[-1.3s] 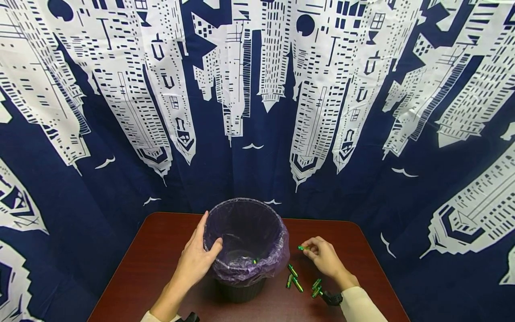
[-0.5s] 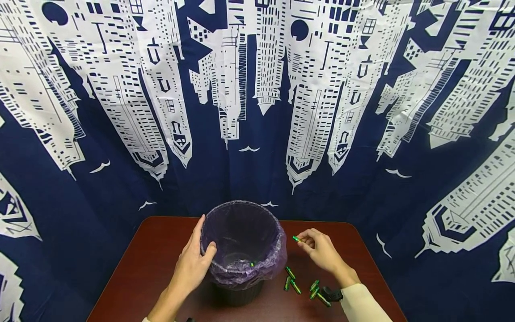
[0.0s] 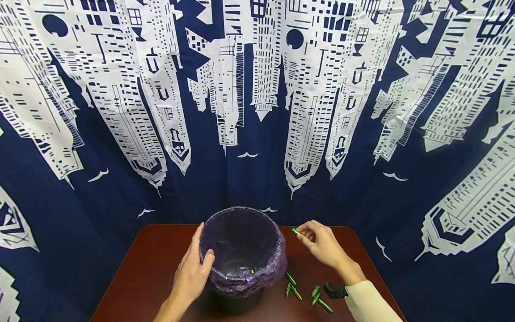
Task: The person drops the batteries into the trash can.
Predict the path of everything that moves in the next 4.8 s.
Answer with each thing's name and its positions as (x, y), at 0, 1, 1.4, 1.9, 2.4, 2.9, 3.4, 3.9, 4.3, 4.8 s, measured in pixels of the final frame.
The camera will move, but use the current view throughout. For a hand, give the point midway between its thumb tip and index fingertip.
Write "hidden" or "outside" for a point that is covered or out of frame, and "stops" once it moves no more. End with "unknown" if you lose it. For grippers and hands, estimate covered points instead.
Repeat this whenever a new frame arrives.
green battery: (297, 233) (280, 211) (267, 208) (252, 207) (240, 204) (236, 207) (236, 270) stops
right hand: (303, 235) (286, 215) (274, 212) (258, 210) (247, 208) (245, 209) (255, 214) (265, 217) (275, 218) (288, 224)

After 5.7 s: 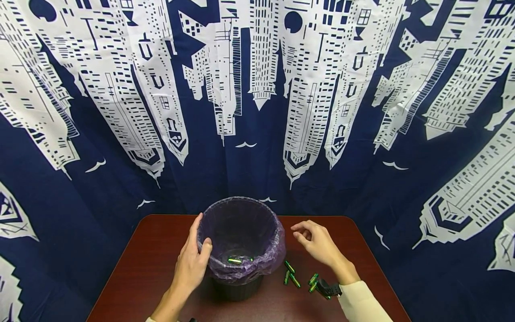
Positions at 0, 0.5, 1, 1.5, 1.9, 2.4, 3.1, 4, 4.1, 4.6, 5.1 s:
green battery: (290, 267) (290, 267) (290, 267) (290, 267) (290, 267) (289, 264) (291, 262) (293, 260) (294, 260) (294, 257) (295, 253)
right hand: (298, 233) (298, 243) (298, 250) (296, 258) (295, 262) (295, 264) (297, 263) (300, 263) (301, 263) (301, 259) (301, 257)

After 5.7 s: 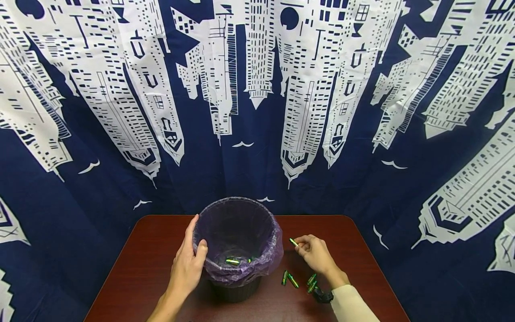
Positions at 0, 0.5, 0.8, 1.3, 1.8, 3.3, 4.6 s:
green battery: (295, 243) (294, 230) (295, 224) (291, 212) (281, 204) (238, 202) (231, 259)
right hand: (301, 246) (301, 233) (301, 226) (297, 214) (288, 206) (247, 205) (267, 215)

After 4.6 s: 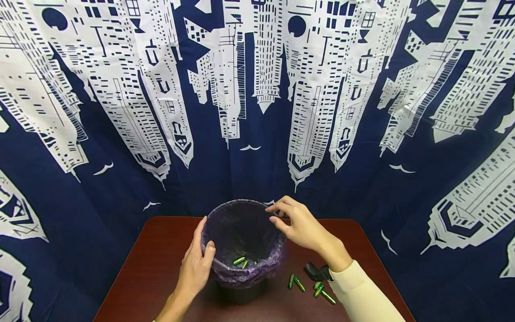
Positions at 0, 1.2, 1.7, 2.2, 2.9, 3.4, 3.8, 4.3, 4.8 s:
right hand: (274, 216) (303, 233) (306, 247) (308, 257) (305, 272) (302, 283) (302, 285) (304, 289) (304, 291)

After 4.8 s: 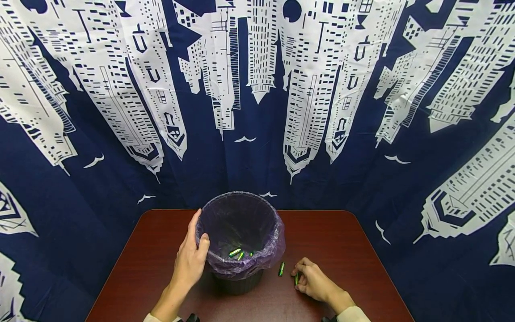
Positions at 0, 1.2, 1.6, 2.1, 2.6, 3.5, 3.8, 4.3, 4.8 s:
green battery: (297, 279) (299, 270) (304, 256) (305, 237) (299, 215) (267, 198) (258, 194) (244, 192) (238, 191)
right hand: (300, 282) (303, 271) (307, 257) (307, 239) (302, 216) (270, 199) (261, 196) (248, 192) (242, 192)

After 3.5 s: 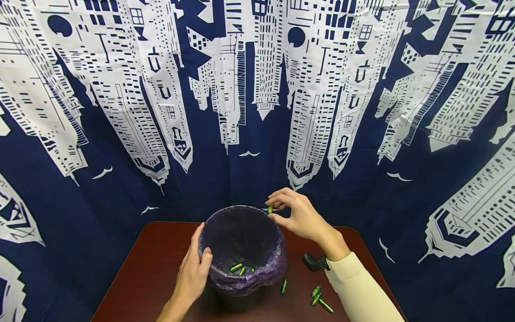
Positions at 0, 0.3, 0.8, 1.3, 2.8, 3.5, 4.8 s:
green battery: (270, 210) (261, 207) (248, 204) (242, 203) (245, 268) stops
right hand: (274, 212) (264, 208) (251, 205) (246, 204) (263, 215) (282, 220) (296, 257)

